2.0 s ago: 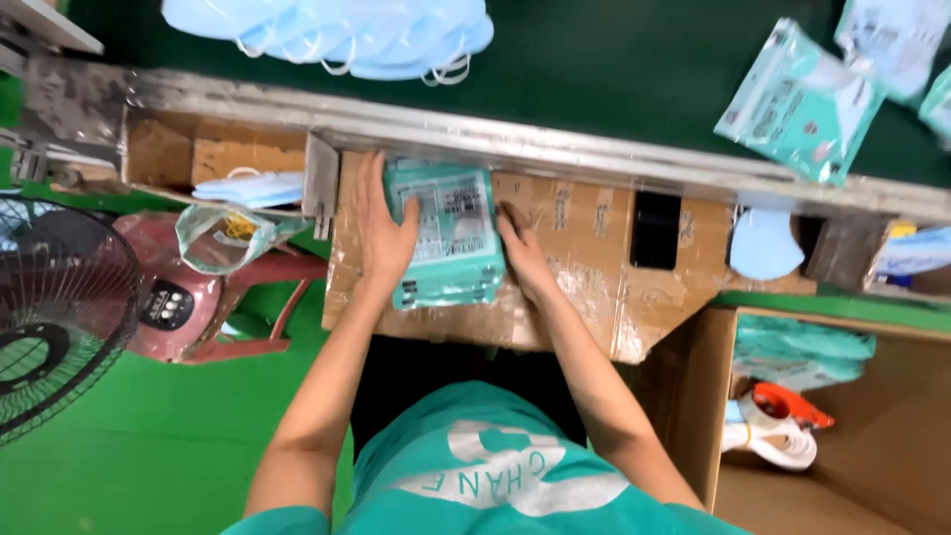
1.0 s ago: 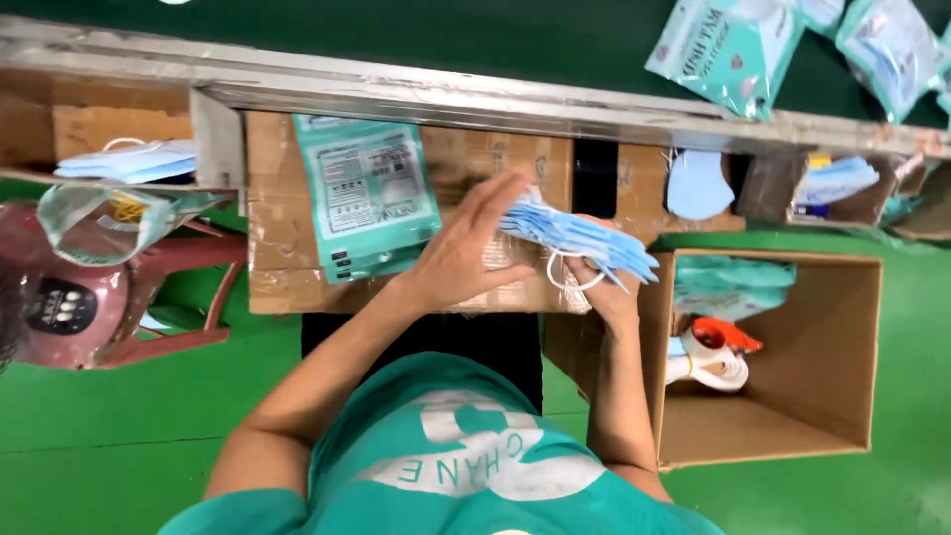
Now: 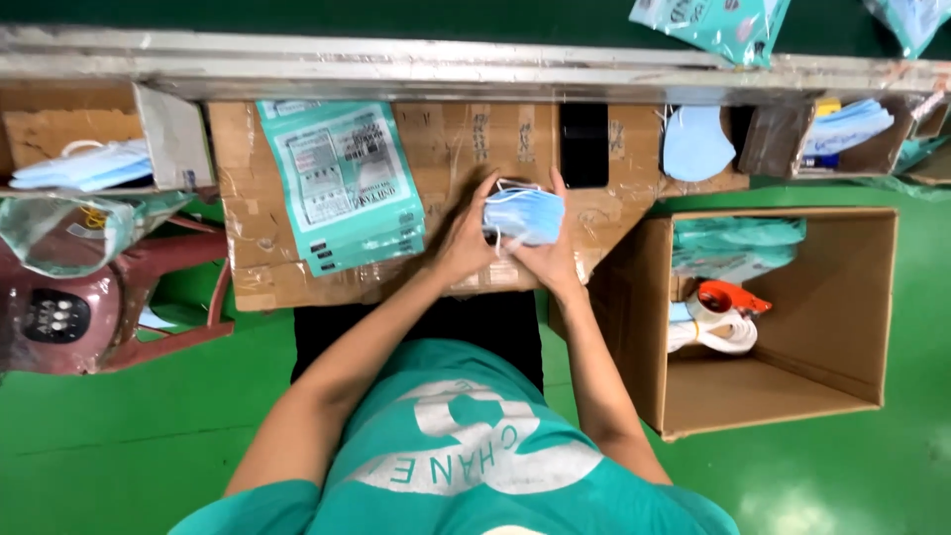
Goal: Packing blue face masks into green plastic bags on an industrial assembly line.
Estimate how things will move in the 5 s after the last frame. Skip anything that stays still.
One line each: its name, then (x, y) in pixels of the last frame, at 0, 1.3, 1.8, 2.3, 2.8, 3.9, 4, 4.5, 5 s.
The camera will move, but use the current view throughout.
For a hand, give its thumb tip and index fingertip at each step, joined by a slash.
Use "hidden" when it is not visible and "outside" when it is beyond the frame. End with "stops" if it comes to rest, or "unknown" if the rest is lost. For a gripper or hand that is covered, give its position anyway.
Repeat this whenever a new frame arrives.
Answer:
stack of blue face masks: (523, 215) (415, 230) (425, 245) (433, 238) (432, 149) (466, 278) (460, 278) (446, 274) hidden
green plastic mask bag: (339, 175) (354, 159) (367, 183) (371, 168) (421, 147) (467, 264) (465, 265) (450, 264) outside
left hand: (515, 244)/(493, 172) (387, 217)/(387, 198) (405, 217)/(402, 208) (403, 227)/(392, 207) (443, 233)/(445, 213) (390, 238)/(391, 227) (404, 234)/(406, 225) (413, 239)/(410, 231) (297, 190)/(247, 149)
right hand: (503, 242)/(555, 174) (441, 207)/(442, 195) (438, 216)/(446, 202) (436, 202)/(460, 175) (452, 203)/(445, 194) (513, 202)/(513, 209) (493, 210)/(497, 215) (455, 235)/(457, 233) (456, 67)/(472, 32)

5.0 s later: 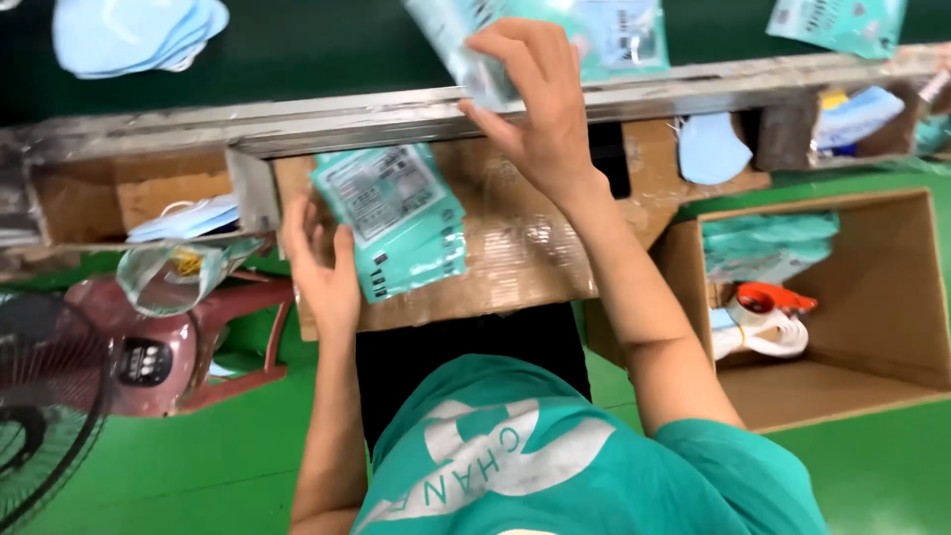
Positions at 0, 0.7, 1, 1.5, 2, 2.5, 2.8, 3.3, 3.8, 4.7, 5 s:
green plastic mask bag: (473, 45) (638, 12) stops
stack of green plastic bags: (391, 220) (389, 227) (391, 217) (388, 215) (371, 215) (352, 232) stops
stack of blue face masks: (134, 33) (134, 33) (134, 33) (134, 33) (134, 33) (219, 15) (394, 101) (558, 254) (540, 236) (492, 221) (438, 249)
left hand: (345, 230)/(304, 199) (369, 212)/(321, 182) (364, 211)/(334, 182) (361, 216)/(322, 189) (350, 207)/(303, 174) (310, 34)/outside (425, 140)/(446, 110) (529, 271)/(508, 174) (536, 265)/(499, 184) (404, 246)/(408, 231) (407, 236)/(406, 223)
right hand: (473, 111)/(483, 81) (425, 193)/(449, 182) (417, 201)/(416, 186) (420, 202)/(441, 163) (459, 180)/(459, 157) (481, 190)/(470, 177) (521, 197)/(547, 143) (547, 267)/(553, 218) (534, 257)/(563, 195) (517, 209)/(518, 181) (451, 233)/(456, 208)

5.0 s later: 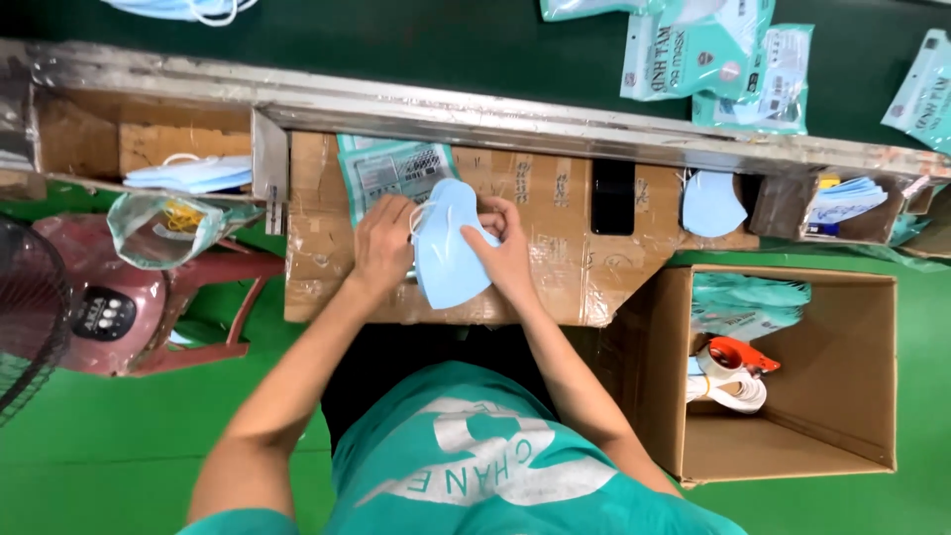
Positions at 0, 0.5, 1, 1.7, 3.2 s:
stack of blue face masks: (450, 245) (470, 256) (493, 241) (446, 159) (511, 299)
green plastic mask bag: (395, 181) (418, 188) (453, 187) (428, 160) (519, 291)
left hand: (422, 227)/(424, 214) (461, 242)/(455, 236) (473, 241)/(463, 227) (504, 281)/(502, 262) (478, 248)/(475, 243)
right hand: (465, 231)/(473, 207) (477, 234)/(485, 216) (508, 212)/(545, 181) (497, 223)/(483, 209) (551, 244)/(557, 235)

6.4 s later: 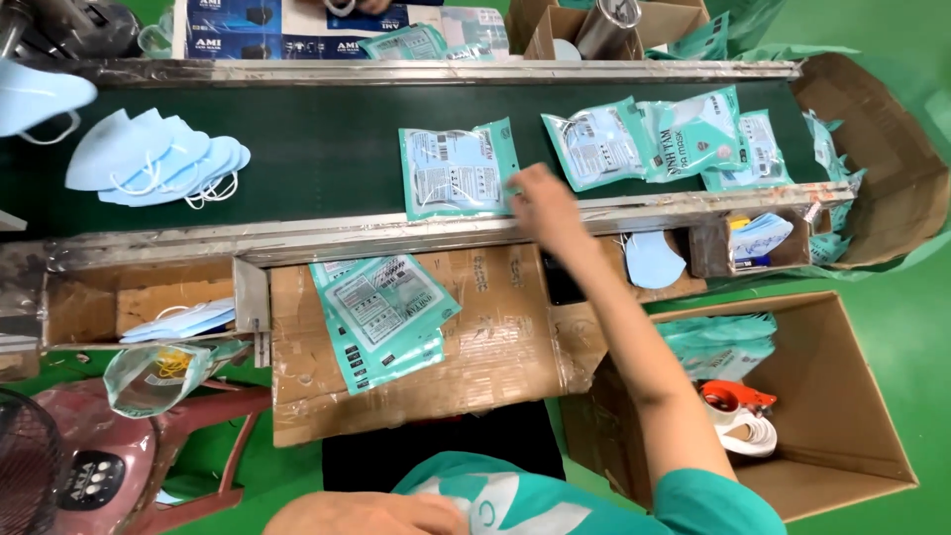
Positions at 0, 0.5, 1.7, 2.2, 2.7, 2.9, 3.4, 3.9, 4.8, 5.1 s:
green plastic mask bag: (458, 169) (538, 135) stops
stack of blue face masks: (156, 156) (156, 156) (218, 145) (462, 273) (500, 322) (494, 328) (497, 328) (487, 321) (486, 303) (400, 325)
green plastic mask bag: (389, 303) (389, 303) (389, 303) (389, 303) (389, 303) (389, 303) (389, 303) (389, 303) (357, 289) (351, 291)
right hand: (513, 200)/(512, 185) (496, 177)/(507, 149) (453, 291)/(438, 288) (499, 306)/(517, 254) (500, 348)/(525, 287) (490, 347)/(521, 291) (493, 347)/(516, 292) (480, 351)/(510, 290) (518, 306)/(522, 294) (441, 313)/(438, 298)

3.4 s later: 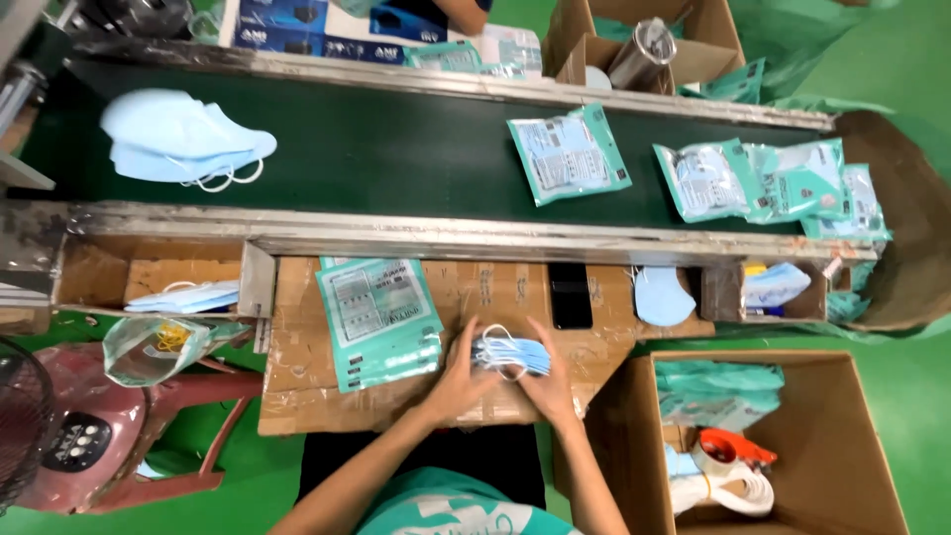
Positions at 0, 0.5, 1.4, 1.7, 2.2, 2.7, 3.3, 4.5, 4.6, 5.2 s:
stack of blue face masks: (511, 354) (502, 346) (501, 327) (413, 341) (429, 345) (438, 340) (442, 289) (474, 347) (474, 351) (454, 346)
green plastic mask bag: (379, 309) (379, 309) (357, 293) (350, 295) (368, 288) (394, 284) (431, 277) (491, 317) (488, 321) (463, 311)
left hand: (498, 379)/(473, 316) (499, 369)/(485, 321) (387, 339)/(390, 330) (385, 338)/(389, 327) (404, 326)/(399, 320) (421, 337)/(418, 325) (464, 387)/(466, 371) (415, 334)/(415, 324) (419, 338)/(420, 328) (437, 353)/(432, 346)
right hand: (503, 370)/(531, 317) (489, 373)/(525, 314) (532, 330)/(537, 318) (454, 331)/(453, 316) (447, 341)/(458, 334) (457, 325)/(469, 312) (460, 333)/(456, 326) (492, 327)/(496, 328) (495, 327)/(499, 330) (467, 357)/(473, 351)

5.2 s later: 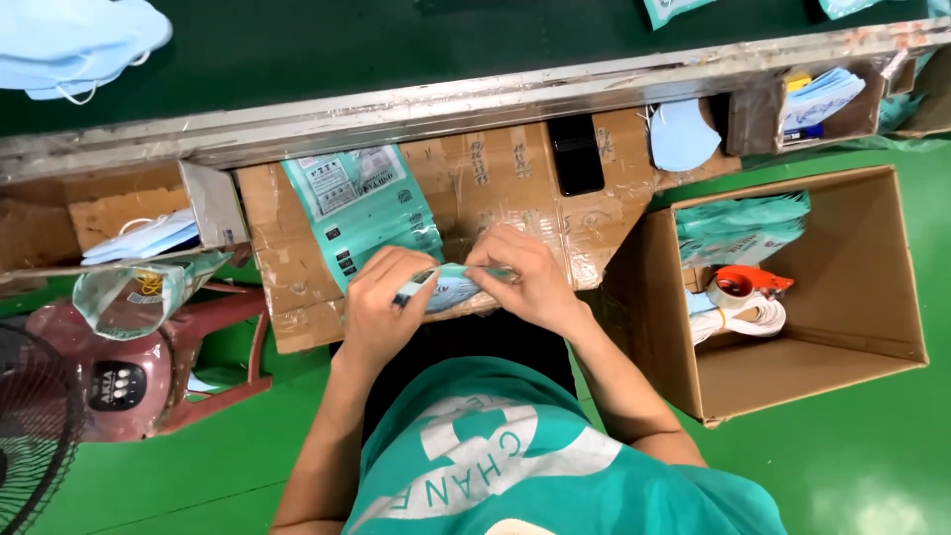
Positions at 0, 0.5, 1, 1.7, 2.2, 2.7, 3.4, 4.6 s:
stack of green plastic bags: (361, 213) (361, 213) (361, 213) (369, 223) (390, 233) (383, 218) (353, 220) (353, 220)
stack of blue face masks: (450, 291) (459, 301) (433, 269) hidden hidden hidden hidden hidden
green plastic mask bag: (450, 285) (448, 296) (417, 258) (632, 37) stops
stack of blue face masks: (74, 45) (74, 45) (74, 45) (74, 45) (74, 45) (74, 45) (136, 22) (502, 243)
green plastic mask bag: (354, 190) (354, 190) (354, 190) (359, 198) (379, 207) (372, 189) (346, 193) (346, 193)
left hand: (435, 277)/(429, 271) (446, 291)/(445, 278) (360, 234)/(362, 231) (332, 224)/(304, 202) (339, 205)/(298, 173) (338, 216)/(310, 191) (238, 33)/outside (506, 264)/(466, 194)
right hand: (471, 274)/(477, 267) (466, 283)/(467, 274) (472, 279)/(463, 247) (410, 216)/(416, 177) (398, 188)/(417, 153) (420, 190)/(428, 162) (451, 197)/(435, 188) (497, 262)/(528, 197)

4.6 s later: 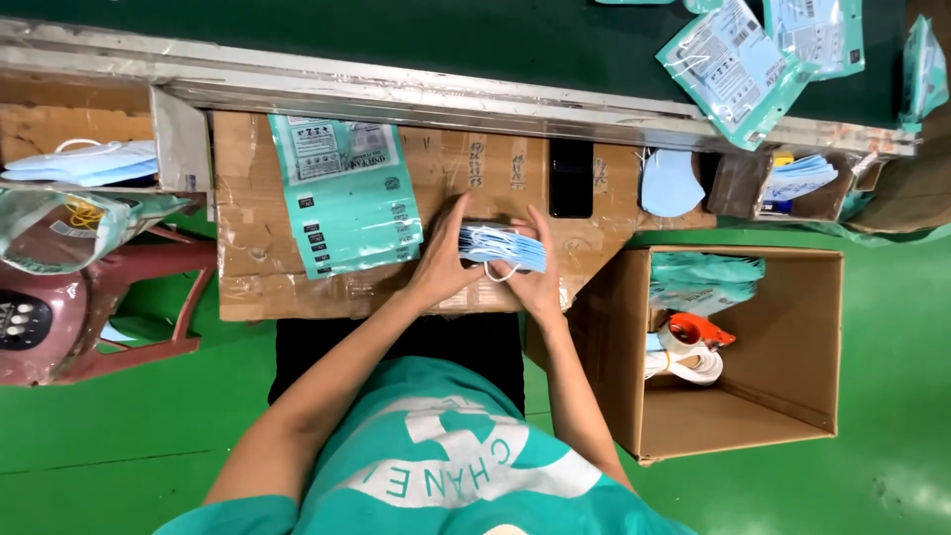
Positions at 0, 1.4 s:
stack of blue face masks: (502, 247) (412, 245)
left hand: (494, 268)/(467, 190) (377, 216)/(373, 208)
right hand: (486, 264)/(527, 204) (425, 226)/(426, 223)

